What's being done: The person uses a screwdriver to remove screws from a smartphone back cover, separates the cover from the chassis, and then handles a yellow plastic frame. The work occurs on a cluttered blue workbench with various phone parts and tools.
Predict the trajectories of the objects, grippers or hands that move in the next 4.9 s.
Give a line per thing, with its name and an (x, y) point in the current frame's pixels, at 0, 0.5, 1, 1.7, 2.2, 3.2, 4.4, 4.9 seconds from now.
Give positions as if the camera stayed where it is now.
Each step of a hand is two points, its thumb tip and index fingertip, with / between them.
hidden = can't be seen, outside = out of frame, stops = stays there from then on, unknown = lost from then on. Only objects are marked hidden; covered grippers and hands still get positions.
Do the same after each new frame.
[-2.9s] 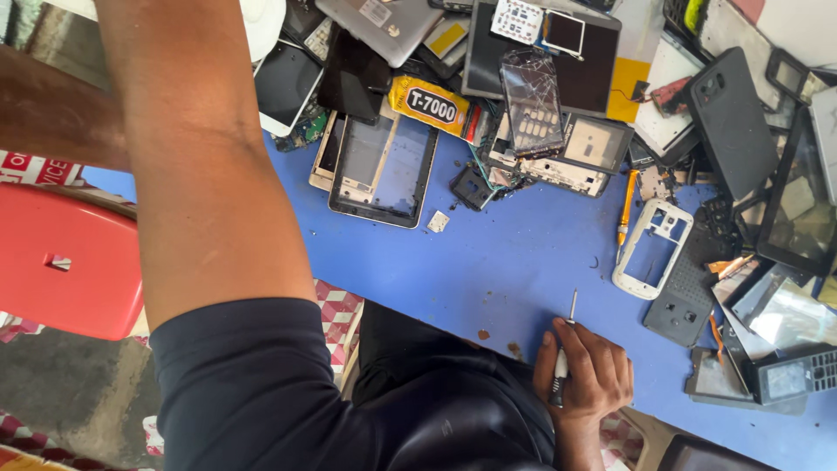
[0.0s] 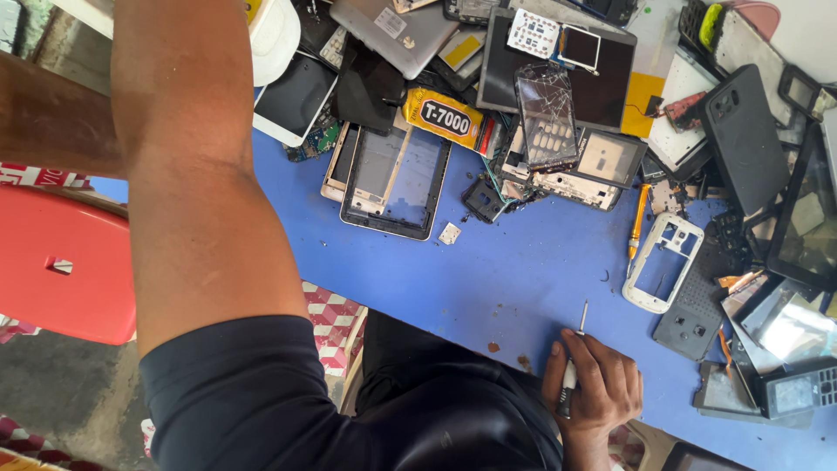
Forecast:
black and white screwdriver: (572, 366) (568, 363) (604, 385) (622, 382) (619, 390) (622, 440) (574, 385) (599, 383)
dark blue phone chassis with silver plate: hidden hidden hidden (592, 316) (569, 317) (591, 339) (582, 338) (580, 339)
bright blue phone back cover: hidden hidden hidden (555, 309) (530, 282) hidden hidden hidden
right hand: (561, 339)/(567, 334) (557, 338)/(564, 330) (588, 362)/(600, 343) (569, 371)/(612, 354) (589, 368)/(612, 354) (607, 408)/(614, 378) (565, 351)/(581, 342) (571, 347)/(586, 336)

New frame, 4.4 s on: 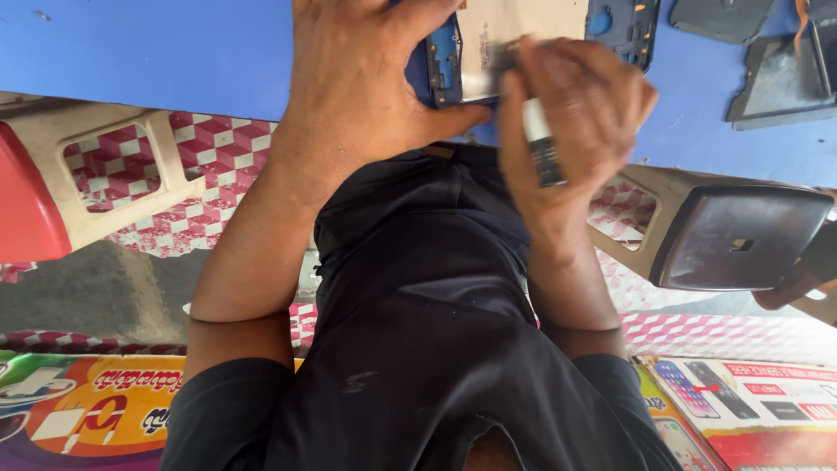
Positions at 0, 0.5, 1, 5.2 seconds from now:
black and white screwdriver: (534, 118) (568, 99) (480, 124) outside
dark blue phone chassis with silver plate: (539, 37) (534, 38) (529, 32) outside
left hand: (471, 109)/(457, 3) (465, 107)/(451, 6) (460, 104)/(447, 6) outside
right hand: (517, 71)/(534, 37) (522, 59)/(538, 20) (486, 88)/(494, 57) outside

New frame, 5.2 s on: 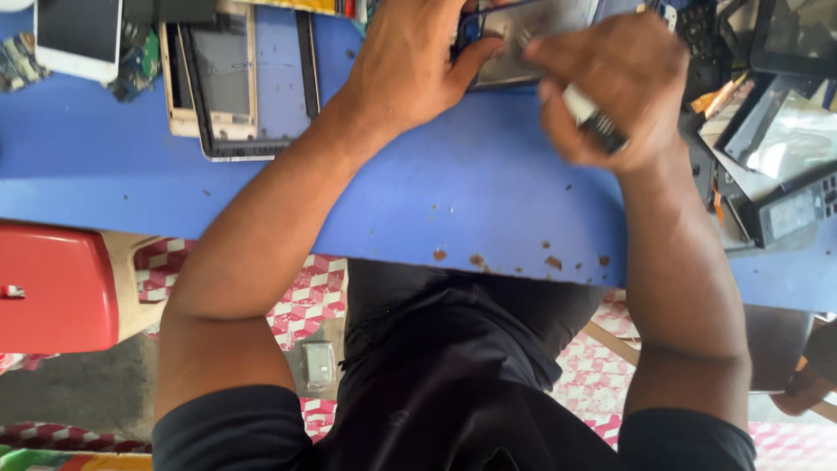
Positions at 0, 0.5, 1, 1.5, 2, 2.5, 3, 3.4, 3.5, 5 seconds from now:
black and white screwdriver: (575, 102) (722, 22) (568, 109) (600, 100) (615, 81) (617, 75) (675, 63) (575, 107) (605, 91) (602, 88)
dark blue phone chassis with silver plate: (549, 37) (574, 33) (555, 30) (560, 24) (570, 4) (563, 6) (562, 16) (576, 14) (579, 8) outside
left hand: (502, 46)/outside (515, 36)/outside (513, 36)/outside outside outside outside (492, 6)/outside outside/(543, 3) outside outside
right hand: (567, 80)/(545, 57) outside (557, 70)/(549, 28) (585, 56)/(580, 13) (603, 40)/(599, 3) (606, 33)/outside (669, 15)/outside (558, 61)/(552, 23) (581, 54)/(576, 12) (571, 49)/(575, 10)

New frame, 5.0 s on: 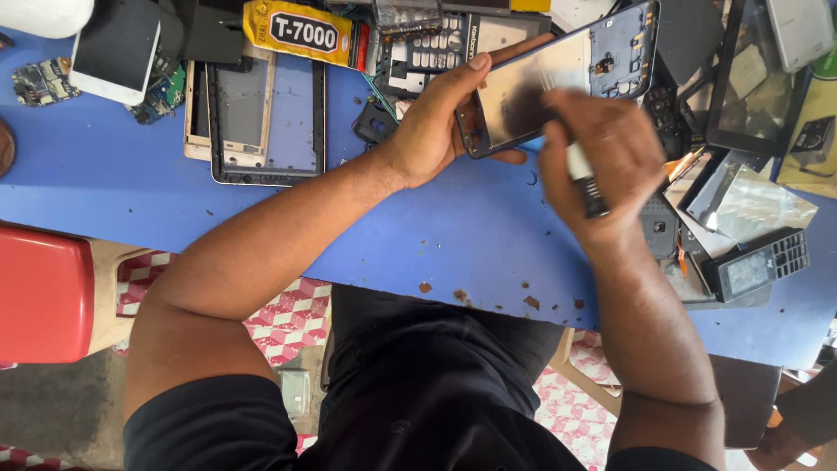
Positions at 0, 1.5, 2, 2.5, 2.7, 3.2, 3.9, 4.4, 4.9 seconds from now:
black and white screwdriver: (574, 154) (519, 183) (555, 182) (590, 173) (579, 172) (570, 166) (557, 164) (600, 142) (671, 115)
dark blue phone chassis with silver plate: (556, 79) (560, 94) (559, 103) (547, 85) (543, 79) (541, 77) (547, 83) (543, 85) (537, 81)
left hand: (480, 60)/(534, 49) (490, 66)/(536, 63) (495, 73)/(540, 78) (498, 84)/(523, 62) (492, 75)/(515, 46) (504, 83)/(525, 49) (510, 89)/(531, 55) (509, 90)/(535, 54) (507, 84)/(526, 52)
right hand: (549, 119)/(552, 89) (502, 154)/(504, 129) (518, 158)/(518, 144) (552, 151)/(548, 139) (538, 157)/(534, 143) (547, 149)/(543, 141) (524, 143)/(517, 134) (553, 128)/(546, 121) (631, 95)/(619, 89)

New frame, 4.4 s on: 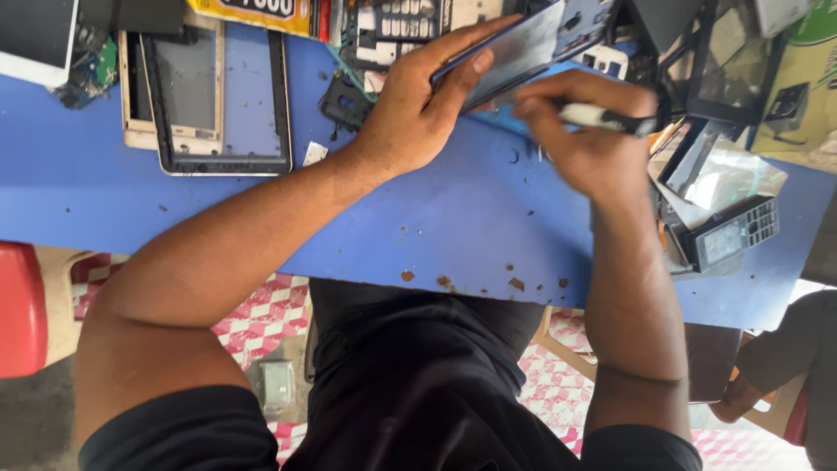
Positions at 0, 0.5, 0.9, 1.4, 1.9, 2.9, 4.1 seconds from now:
black and white screwdriver: (582, 114) (654, 82) (651, 82) (584, 117) (530, 144) (538, 132) (596, 117)
dark blue phone chassis with silver plate: (523, 52) (516, 48) (511, 54) (473, 145) (508, 127) (509, 116) (520, 112)
left hand: (487, 58)/(513, 18) (485, 52)/(503, 16) (483, 59)/(503, 9) (478, 120)/(479, 80) (481, 118)/(499, 35) (485, 110)/(495, 24) (500, 109)/(504, 23)
right hand: (533, 99)/(526, 92) (613, 62)/(600, 56) (617, 63)/(612, 50) (543, 97)/(535, 81) (511, 109)/(502, 81) (519, 88)/(513, 59) (561, 72)/(559, 55)

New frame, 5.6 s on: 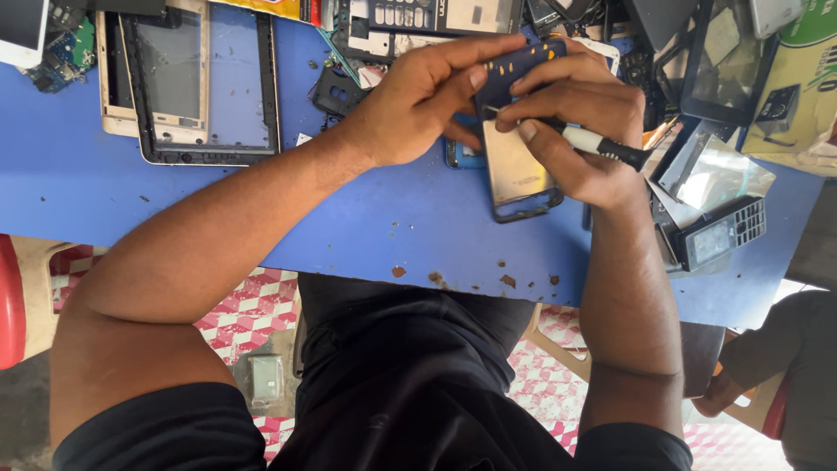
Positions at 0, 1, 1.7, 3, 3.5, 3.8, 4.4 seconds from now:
black and white screwdriver: (578, 136) (546, 160) (531, 169) (635, 101) (543, 128) (525, 140) (662, 90)
dark blue phone chassis with silver plate: (521, 131) (500, 125) (497, 109) (480, 4) (476, 15) (484, 21) (496, 22)
left hand: (484, 71)/(523, 37) (472, 53)/(512, 20) (458, 41)/(457, 55) (467, 42)/(472, 35) (465, 52)/(473, 50) (463, 60)/(478, 48) (471, 76)/(483, 39)
right hand: (519, 128)/(505, 111) (501, 148)/(488, 138) (489, 165)/(476, 155) (607, 89)/(656, 15) (526, 95)/(516, 62) (516, 105)/(503, 76) (648, 30)/(638, 2)

